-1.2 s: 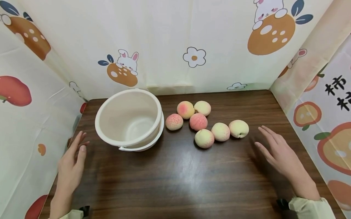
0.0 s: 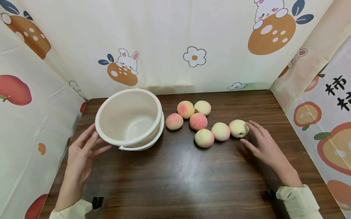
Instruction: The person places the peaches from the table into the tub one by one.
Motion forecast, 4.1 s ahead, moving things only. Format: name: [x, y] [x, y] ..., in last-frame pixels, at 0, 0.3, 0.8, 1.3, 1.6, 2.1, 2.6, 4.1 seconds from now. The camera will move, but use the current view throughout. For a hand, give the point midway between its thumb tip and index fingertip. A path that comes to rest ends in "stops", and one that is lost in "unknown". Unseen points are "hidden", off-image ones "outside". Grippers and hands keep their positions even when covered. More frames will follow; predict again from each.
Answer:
pale yellow peach with pink side: [238, 128] [238, 128] [238, 128] [238, 128] [237, 128] [239, 127] [238, 126] [204, 109]
right hand: [246, 133] [243, 133] [240, 131] [237, 129] [236, 129] [239, 128] [238, 126] [203, 110]

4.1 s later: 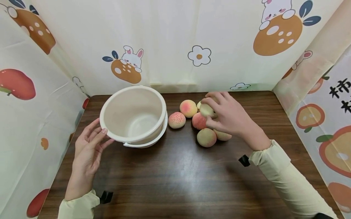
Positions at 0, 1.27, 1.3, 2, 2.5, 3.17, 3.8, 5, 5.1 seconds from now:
pale yellow peach with pink side: [208, 109] [156, 106] [155, 106] [146, 110] [146, 118] hidden hidden [153, 125] [153, 125]
right hand: [207, 110] [154, 106] [153, 106] [143, 112] [144, 122] [149, 127] [150, 130] [141, 122] [142, 120]

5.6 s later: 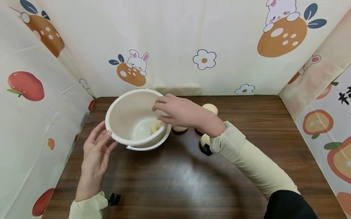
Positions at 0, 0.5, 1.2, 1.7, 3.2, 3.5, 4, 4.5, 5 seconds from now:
red-speckled yellow peach: [180, 125] [180, 125] [180, 125] [180, 125] [180, 125] [179, 125] [181, 123] [184, 118] [187, 111]
right hand: [156, 116] [166, 110] [171, 110] [171, 114] [175, 128] [175, 128] [176, 124] [180, 118] [182, 109]

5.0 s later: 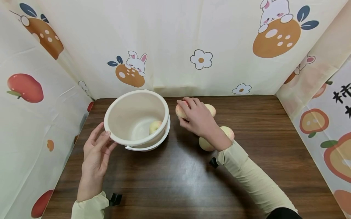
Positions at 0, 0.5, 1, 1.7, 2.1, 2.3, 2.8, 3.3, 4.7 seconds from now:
red-speckled yellow peach: [184, 110] [184, 102] [178, 99] [163, 100] [157, 104] [154, 108] [151, 112] [150, 114] [150, 116]
right hand: [179, 109] [180, 101] [175, 96] [158, 99] [150, 106] [146, 110] [145, 117] stops

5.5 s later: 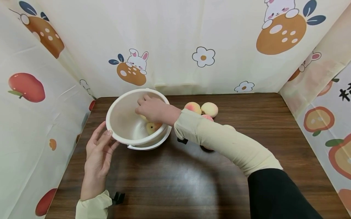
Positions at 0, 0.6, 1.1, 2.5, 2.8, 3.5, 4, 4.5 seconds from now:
red-speckled yellow peach: [146, 114] [145, 119] [141, 120] [149, 119] stops
right hand: [142, 114] [146, 122] [147, 121] [154, 95] [160, 91] [176, 90] [182, 95] [182, 104]

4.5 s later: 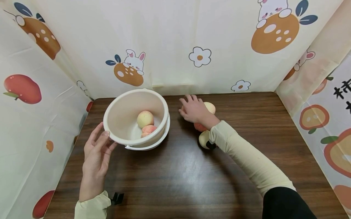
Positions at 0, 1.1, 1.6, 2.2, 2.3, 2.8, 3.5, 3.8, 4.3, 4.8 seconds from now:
orange-yellow peach with pink blush: hidden [188, 109] [188, 108] [187, 107] [187, 106] [184, 104] [180, 98] [177, 95] [170, 94] [165, 94]
right hand: [179, 104] [181, 109] [181, 108] [179, 106] [179, 105] [177, 101] [174, 97] [171, 94] [163, 91] [157, 92]

